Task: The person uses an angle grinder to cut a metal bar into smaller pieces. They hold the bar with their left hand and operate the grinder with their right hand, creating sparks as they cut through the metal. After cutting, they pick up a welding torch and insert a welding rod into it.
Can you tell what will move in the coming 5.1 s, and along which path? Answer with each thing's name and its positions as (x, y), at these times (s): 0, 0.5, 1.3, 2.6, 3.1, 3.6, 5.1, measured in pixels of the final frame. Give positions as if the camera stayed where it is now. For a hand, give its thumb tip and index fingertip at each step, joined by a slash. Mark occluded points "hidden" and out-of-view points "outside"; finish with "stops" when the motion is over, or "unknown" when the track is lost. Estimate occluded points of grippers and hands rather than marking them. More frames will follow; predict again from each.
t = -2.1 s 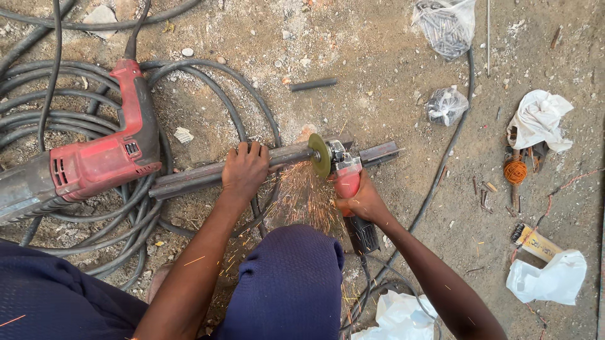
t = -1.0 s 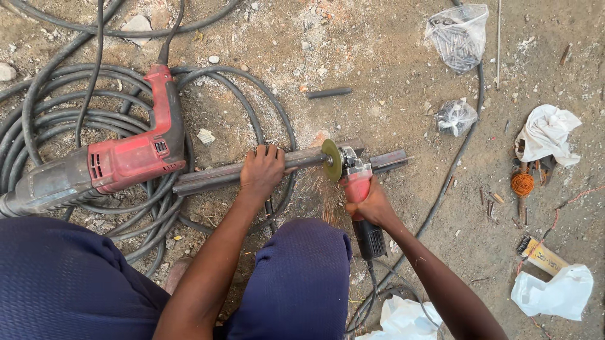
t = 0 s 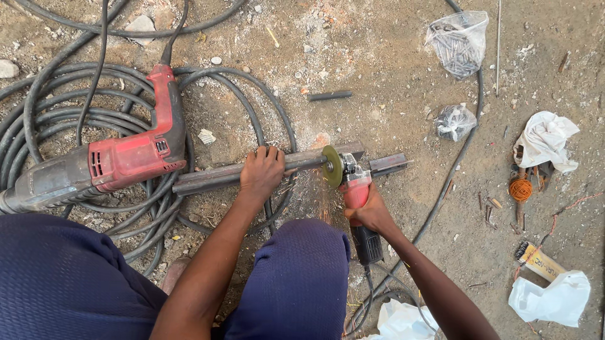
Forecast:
left hand: (295, 175)/(274, 158) (295, 174)/(273, 160) (286, 177)/(274, 161) (279, 171)/(282, 156) stops

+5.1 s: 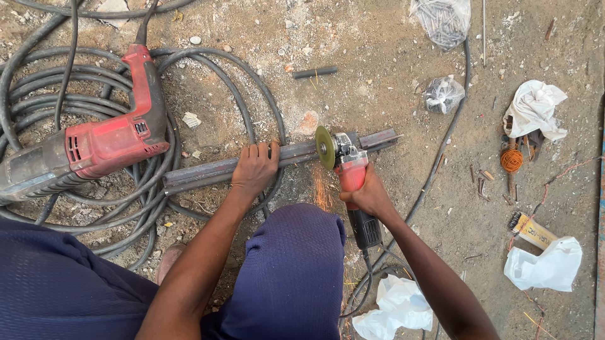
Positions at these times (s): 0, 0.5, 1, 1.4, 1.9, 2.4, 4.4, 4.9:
red and black angle grinder: (353, 181) (351, 174) (391, 196) (397, 185) (403, 195) (411, 199) stops
long angle iron bar: (259, 161) (257, 163) (244, 165) (264, 174) stops
black welding electrode holder: hidden hidden hidden hidden hidden hidden outside (198, 7)
short welding rod stub: hidden hidden hidden hidden hidden hidden outside (102, 251)
left hand: (267, 157)/(271, 142) (267, 158)/(270, 142) (277, 154)/(269, 138) (376, 261)/(396, 218) (375, 267)/(383, 257) (373, 252)/(372, 212) outside (147, 130)/(114, 76)
right hand: (342, 196)/(358, 167) (341, 191)/(359, 162) (380, 204)/(394, 178) (386, 191)/(394, 180) (392, 205)/(398, 196) (392, 203)/(409, 192) unknown

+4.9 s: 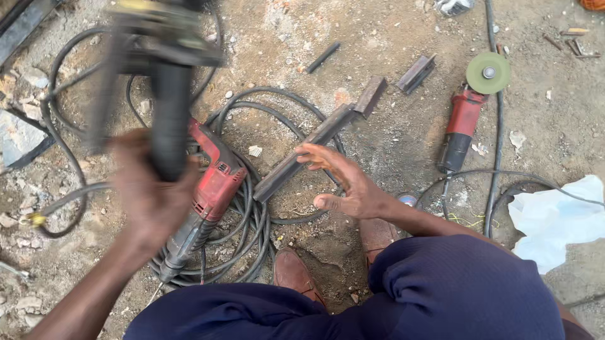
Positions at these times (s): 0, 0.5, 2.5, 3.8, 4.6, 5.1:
long angle iron bar: (304, 153) (304, 153) hidden outside stops
black welding electrode holder: (165, 85) (485, 134) (581, 6) (469, 89) (480, 69) (458, 43)
short welding rod stub: (186, 278) (510, 68) hidden outside stops
left hand: (184, 165)/(143, 138) (423, 207)/(430, 181) unknown
right hand: (314, 201)/(304, 145) (443, 169)/(441, 157) (545, 75)/(539, 23) (453, 112)/(464, 102) (463, 103)/(452, 71) (458, 89)/(430, 51)

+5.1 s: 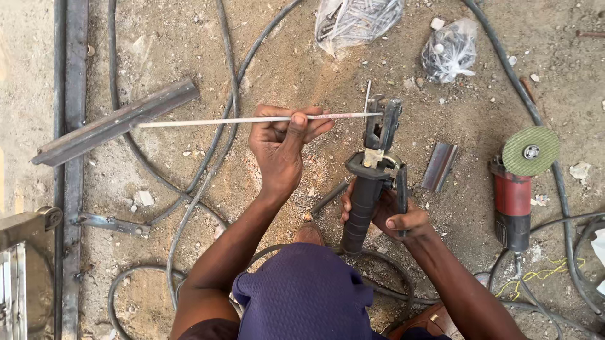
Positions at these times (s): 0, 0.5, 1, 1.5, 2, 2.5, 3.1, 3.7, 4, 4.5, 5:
short angle iron piece: (395, 210) (395, 210) (395, 210) (395, 210) hidden hidden (390, 229) (274, 133) (288, 143) (297, 149) (279, 148)
black welding electrode holder: (372, 174) (367, 178) (364, 181) (362, 179) (364, 173) (384, 168) (436, 174) (449, 175) (446, 163) (459, 159) (433, 170)
long thin welding rod: (257, 120) (252, 129) (251, 132) (241, 144) (244, 122) hidden hidden (429, 52) (440, 45) (464, 70) (428, 51)
left hand: (299, 112)/(298, 111) (295, 121)/(294, 120) (289, 126)/(287, 126) (292, 130)/(289, 131) (297, 115)/(294, 116) (335, 177)/(343, 160) (382, 221)/(383, 214) (285, 140)/(269, 128) (289, 146)/(282, 135) (287, 152)/(284, 139) (276, 143)/(270, 135)
right hand: (388, 226)/(352, 185) (379, 231)/(347, 193) (371, 234)/(344, 196) (365, 228)/(350, 201) (358, 223)/(349, 188) (383, 214)/(375, 185) (436, 227)/(417, 186) (446, 213)/(429, 175) (444, 203)/(427, 168) (455, 200)/(441, 171) (431, 205)/(419, 178)

